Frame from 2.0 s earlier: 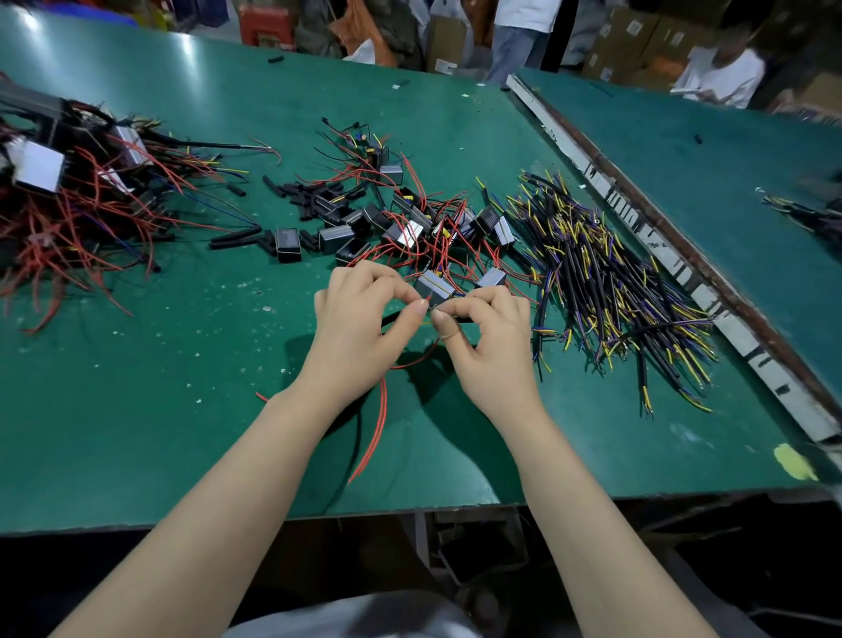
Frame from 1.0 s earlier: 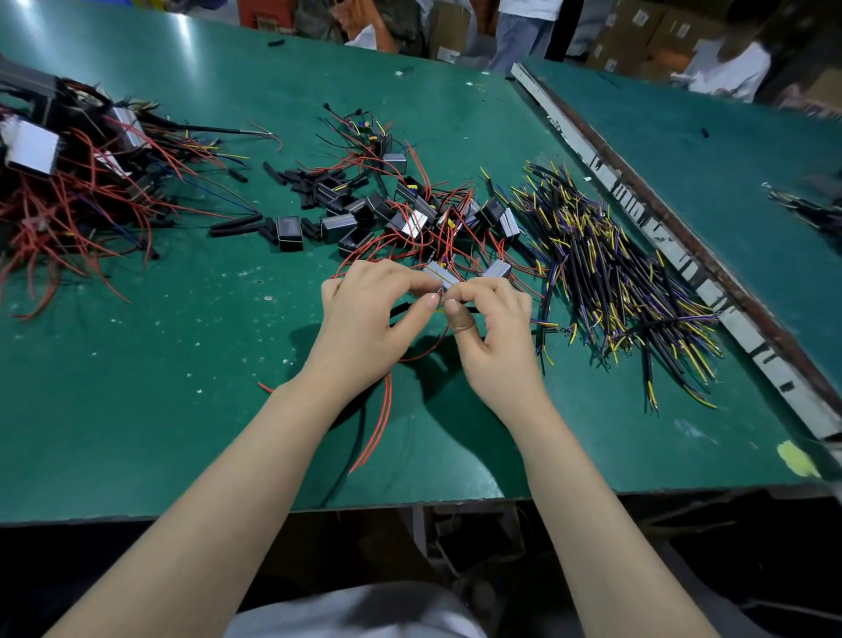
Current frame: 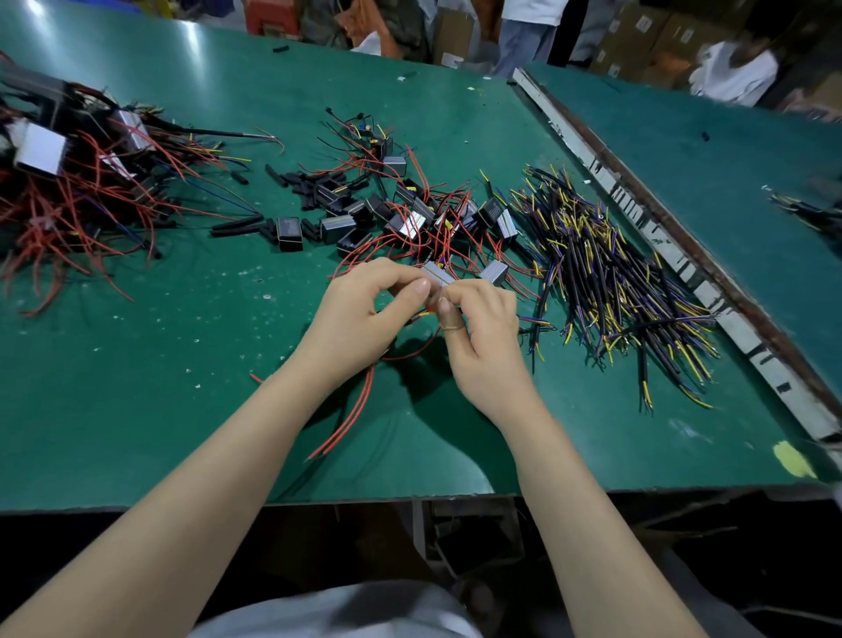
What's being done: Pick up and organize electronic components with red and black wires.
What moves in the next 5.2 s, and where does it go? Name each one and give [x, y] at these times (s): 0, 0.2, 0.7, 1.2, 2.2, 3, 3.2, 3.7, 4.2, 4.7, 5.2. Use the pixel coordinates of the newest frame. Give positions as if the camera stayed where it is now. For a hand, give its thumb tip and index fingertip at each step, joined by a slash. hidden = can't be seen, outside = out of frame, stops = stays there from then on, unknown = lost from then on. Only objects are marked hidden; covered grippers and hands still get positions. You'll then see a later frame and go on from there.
black module with red wires: [374, 359] [378, 354] [373, 365] [378, 372] [368, 384] [374, 370] [375, 367] [359, 386] [359, 379] [348, 362] [322, 388]
left hand: [427, 284]/[441, 287] [445, 301]/[451, 283] [434, 303]/[440, 292] [422, 297]/[425, 298] [426, 298]/[423, 299] [416, 283]/[423, 290] [416, 285]/[426, 289] [421, 298]/[417, 304] [421, 293]/[422, 304] [425, 292]/[425, 288] [417, 311]/[419, 311]
right hand: [443, 301]/[431, 307] [445, 302]/[433, 311] [447, 295]/[433, 307] [440, 297]/[422, 315] [435, 308]/[424, 312] [438, 297]/[436, 275] [433, 292]/[429, 272] [429, 306]/[420, 315] [427, 316]/[429, 315] [432, 306]/[435, 306] [425, 307]/[430, 314]

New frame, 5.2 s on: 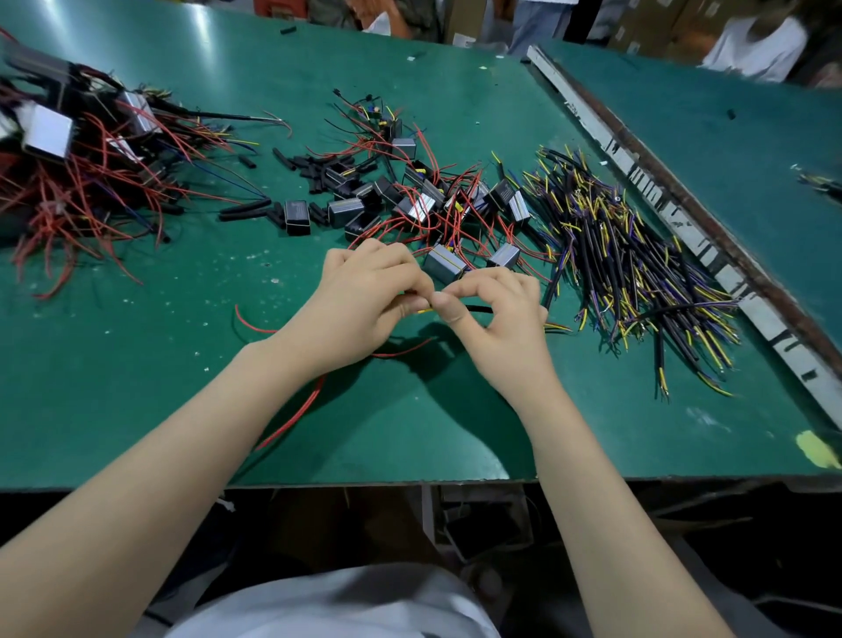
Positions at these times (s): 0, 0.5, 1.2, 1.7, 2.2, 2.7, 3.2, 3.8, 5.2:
black module with red wires: [329, 372] [323, 388] [320, 397] [326, 381] [321, 388] [319, 395] [334, 382] [329, 380] [380, 301]
black sleeved cable with yellow and purple wires: [480, 309] [478, 308] [469, 318] [467, 318] [477, 308] [472, 313] [472, 314] [468, 317] [456, 318]
left hand: [425, 295]/[426, 295] [421, 301]/[422, 293] [425, 301]/[421, 297] [420, 295]/[423, 297] [409, 295]/[415, 299] [409, 293]/[413, 298] [408, 278]/[412, 275] [419, 289]/[426, 293] [415, 296]/[423, 296]
right hand: [433, 291]/[438, 298] [442, 291]/[435, 298] [430, 304]/[426, 308] [428, 304]/[425, 309] [438, 290]/[436, 298] [435, 292]/[432, 303] [439, 291]/[434, 300] [429, 300]/[426, 308] [430, 274]/[431, 313]

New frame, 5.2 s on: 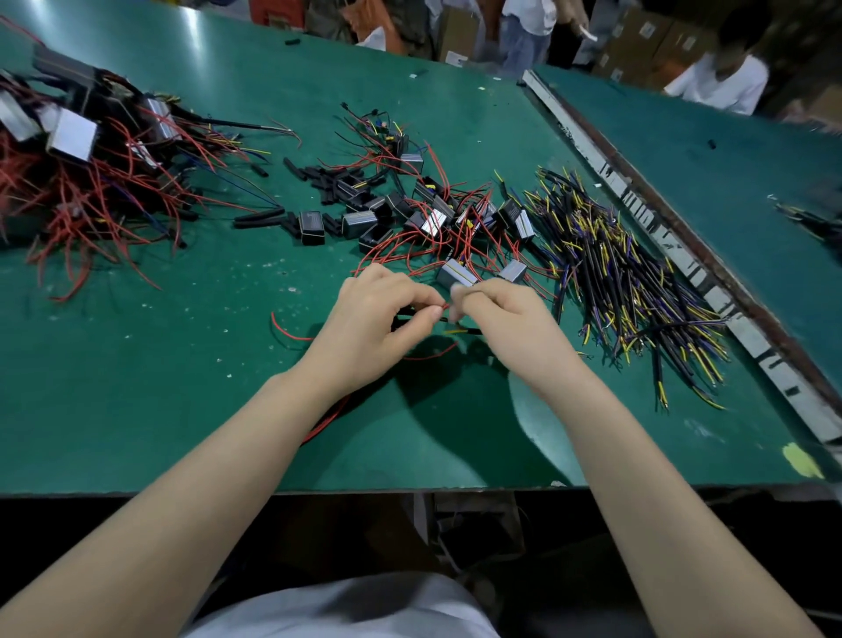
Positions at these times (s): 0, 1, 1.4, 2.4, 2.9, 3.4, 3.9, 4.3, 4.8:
black module with red wires: [403, 313] [394, 314] [392, 313] [394, 312] [395, 315] [388, 306] [387, 325] [388, 312] [386, 318]
black sleeved cable with yellow and purple wires: [476, 332] [493, 332] [498, 340] [492, 335] [493, 340] [497, 332] stops
left hand: [439, 309]/[444, 309] [432, 297]/[435, 299] [429, 294]/[437, 294] [431, 298]/[443, 302] [442, 303]/[450, 303] [426, 289]/[430, 290] [427, 290]/[434, 298] [433, 293]/[438, 297] [426, 283]/[433, 290]
right hand: [451, 289]/[452, 326] [469, 266]/[460, 273] [450, 292]/[448, 275] [473, 303]/[457, 292] [457, 284]/[461, 289] [455, 263]/[446, 272] [453, 269]/[446, 263] [443, 277]/[450, 300] [471, 272]/[461, 268]

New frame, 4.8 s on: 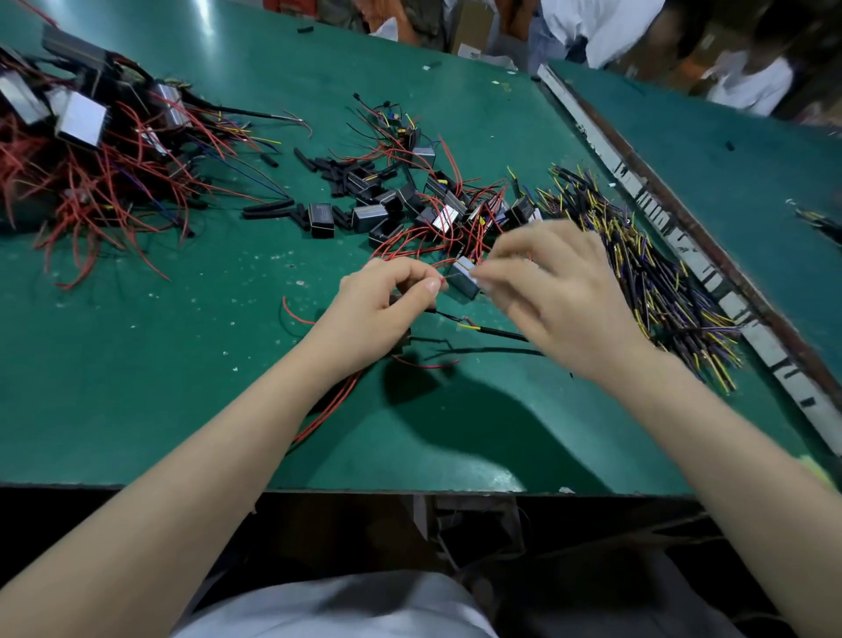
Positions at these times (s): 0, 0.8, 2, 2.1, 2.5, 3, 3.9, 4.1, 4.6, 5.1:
black module with red wires: [397, 316] [395, 297] [354, 311] [346, 309] [349, 279] [389, 308] [364, 281] [362, 279] [368, 284] [377, 291]
black sleeved cable with yellow and purple wires: [505, 334] [499, 328] [480, 377] [476, 377] [342, 393] [291, 386] [300, 388] [295, 391] [299, 406] [301, 408]
small black open casing: hidden hidden [360, 289] [355, 284] [369, 271] [355, 293] [339, 273] [337, 273] [340, 276] [345, 260]
left hand: [440, 281]/[447, 289] [438, 284]/[449, 286] [444, 315]/[434, 308] [435, 312]/[429, 314] [396, 315]/[409, 322] [386, 358]/[395, 369] [371, 306]/[369, 333] [370, 309]/[369, 333] [383, 330]/[377, 337] [378, 337]/[385, 342]
right hand: [487, 271]/[476, 267] [440, 280]/[450, 297] [433, 303]/[434, 315] [431, 299]/[428, 310] [412, 312]/[413, 300] [386, 354]/[402, 335] [380, 308]/[384, 296] [373, 303]/[374, 298] [389, 291]/[406, 315] [385, 280]/[372, 266]

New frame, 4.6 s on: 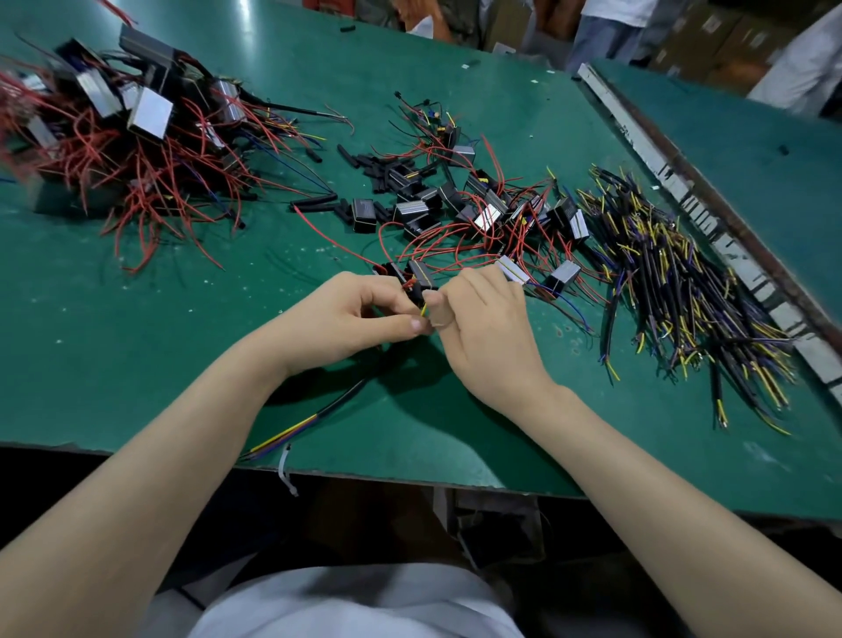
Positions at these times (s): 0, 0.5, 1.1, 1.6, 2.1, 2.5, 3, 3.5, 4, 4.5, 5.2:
black module with red wires: [417, 280] [423, 287] [448, 351] [514, 319] [513, 322] [510, 328] [504, 334] [506, 334] [506, 333] [507, 331] [490, 329]
black sleeved cable with yellow and purple wires: [345, 396] [347, 398] [291, 383] [378, 312] [389, 314] [383, 319] [385, 318] [388, 318] [411, 320] [415, 323] [432, 314]
small black open casing: [388, 271] [394, 255] stops
left hand: [429, 326]/[423, 333] [424, 332]/[430, 337] [381, 350]/[385, 357] [460, 289]/[459, 287] [464, 294]/[455, 279] [462, 297]/[460, 290] [466, 302]/[465, 293] [452, 299]/[461, 291] [456, 303]/[459, 299] [459, 307]/[466, 308] [470, 303]/[465, 305]
right hand: [436, 287]/[449, 312] [430, 277]/[417, 263] [418, 331]/[424, 338] [485, 294]/[479, 295] [485, 294]/[479, 296] [479, 301]/[473, 303] [472, 310]/[466, 308] [481, 309]/[474, 317] [483, 309]/[471, 318] [475, 306]/[476, 293] [482, 300]/[468, 315]

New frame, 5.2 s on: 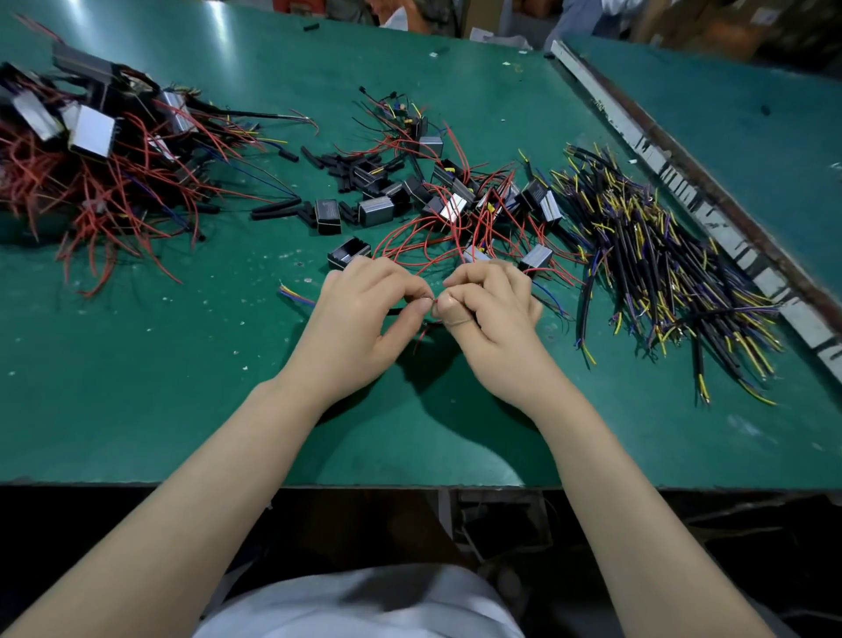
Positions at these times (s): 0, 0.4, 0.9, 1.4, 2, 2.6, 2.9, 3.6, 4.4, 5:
black module with red wires: [454, 322] [447, 315] [449, 330] [468, 319] [481, 314] [476, 316] [480, 313] [483, 312] [476, 318] [473, 321]
black sleeved cable with yellow and purple wires: [391, 312] [386, 314] [358, 320] [387, 329] [355, 324] [363, 327] [358, 334] [361, 341] [349, 334] [341, 344]
left hand: [428, 298]/[425, 300] [428, 295]/[426, 299] [423, 301]/[430, 306] [444, 324]/[432, 312] [425, 295]/[437, 300] [449, 310]/[442, 313] [448, 321]/[432, 306] [450, 321]/[438, 320] [419, 307]/[423, 299] [424, 319]/[412, 317]
right hand: [441, 294]/[433, 309] [443, 287]/[434, 314] [434, 297]/[429, 291] [433, 293]/[439, 300] [445, 287]/[437, 299] [446, 292]/[440, 302] [450, 289]/[442, 300] [453, 289]/[446, 294] [445, 301]/[441, 305] [440, 306]/[438, 310]

